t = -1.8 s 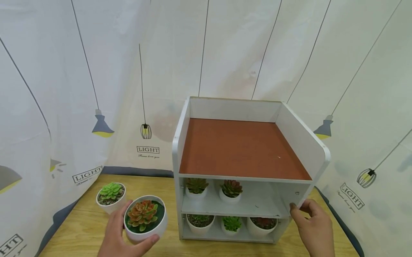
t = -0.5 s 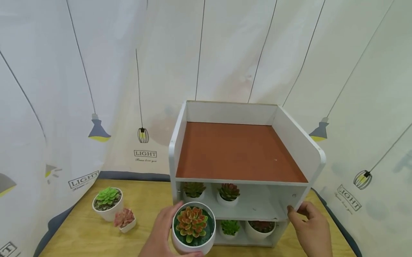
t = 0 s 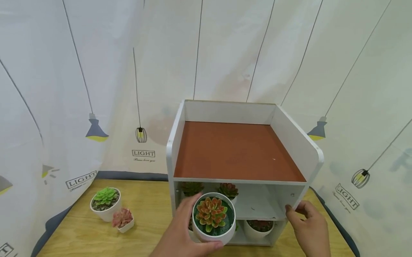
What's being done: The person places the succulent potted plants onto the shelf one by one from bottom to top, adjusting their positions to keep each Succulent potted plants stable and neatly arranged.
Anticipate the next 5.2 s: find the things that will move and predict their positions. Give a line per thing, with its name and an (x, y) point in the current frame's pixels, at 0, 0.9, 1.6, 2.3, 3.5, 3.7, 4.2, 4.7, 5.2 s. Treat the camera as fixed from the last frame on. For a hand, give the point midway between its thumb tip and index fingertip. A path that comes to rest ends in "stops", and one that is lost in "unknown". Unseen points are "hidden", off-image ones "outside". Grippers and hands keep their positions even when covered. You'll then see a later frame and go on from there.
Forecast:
orange succulent in round white pot: (214, 218) (244, 220) (255, 220) (261, 216) (267, 206) (268, 206) (269, 202) (269, 200) (269, 199)
left hand: (213, 209) (241, 211) (252, 212) (257, 209) (260, 202) (261, 200) (261, 199) (262, 203) (261, 207)

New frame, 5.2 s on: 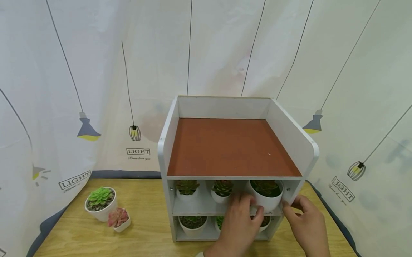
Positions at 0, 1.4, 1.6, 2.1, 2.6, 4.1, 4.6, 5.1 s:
left hand: (257, 203) (256, 209) (250, 208) (228, 203) (202, 204) (129, 202) (118, 209) (123, 213)

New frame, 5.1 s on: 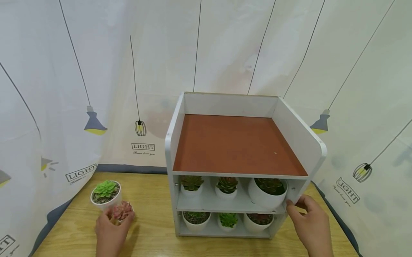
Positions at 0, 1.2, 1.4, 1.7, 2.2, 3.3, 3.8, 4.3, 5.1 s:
pink succulent in square white pot: (122, 213) (123, 212) (123, 212) (123, 212) (124, 211) (125, 205) (128, 202) (133, 199) (143, 197)
left hand: (127, 207) (128, 209) (128, 209) (128, 209) (129, 208) (130, 202) (132, 199) (137, 195) (148, 191)

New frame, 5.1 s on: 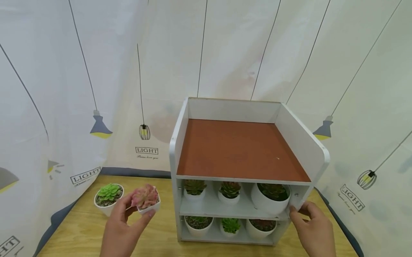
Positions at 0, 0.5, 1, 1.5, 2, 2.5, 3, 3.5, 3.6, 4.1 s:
pink succulent in square white pot: (147, 199) (156, 199) (163, 198) (180, 197) (197, 195) (210, 184) (213, 170) (215, 159) (216, 158) (218, 149)
left hand: (151, 194) (161, 194) (167, 193) (181, 193) (199, 191) (210, 181) (213, 170) (213, 159) (213, 158) (214, 150)

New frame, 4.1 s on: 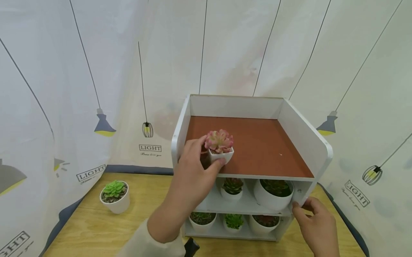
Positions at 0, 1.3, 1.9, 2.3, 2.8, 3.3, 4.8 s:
left hand: (216, 147) (216, 141) (211, 141) (210, 143) (196, 153) (172, 163) (117, 183)

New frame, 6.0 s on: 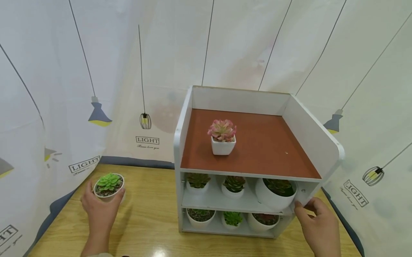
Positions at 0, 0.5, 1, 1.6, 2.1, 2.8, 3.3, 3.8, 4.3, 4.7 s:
light green succulent in round white pot: (109, 187) (109, 187) (109, 187) (109, 187) (109, 187) (109, 185) (110, 183) (113, 180) (119, 176) (124, 175)
left hand: (113, 183) (112, 184) (114, 185) (115, 188) (115, 187) (116, 185) (117, 183) (119, 180) (124, 178) (130, 177)

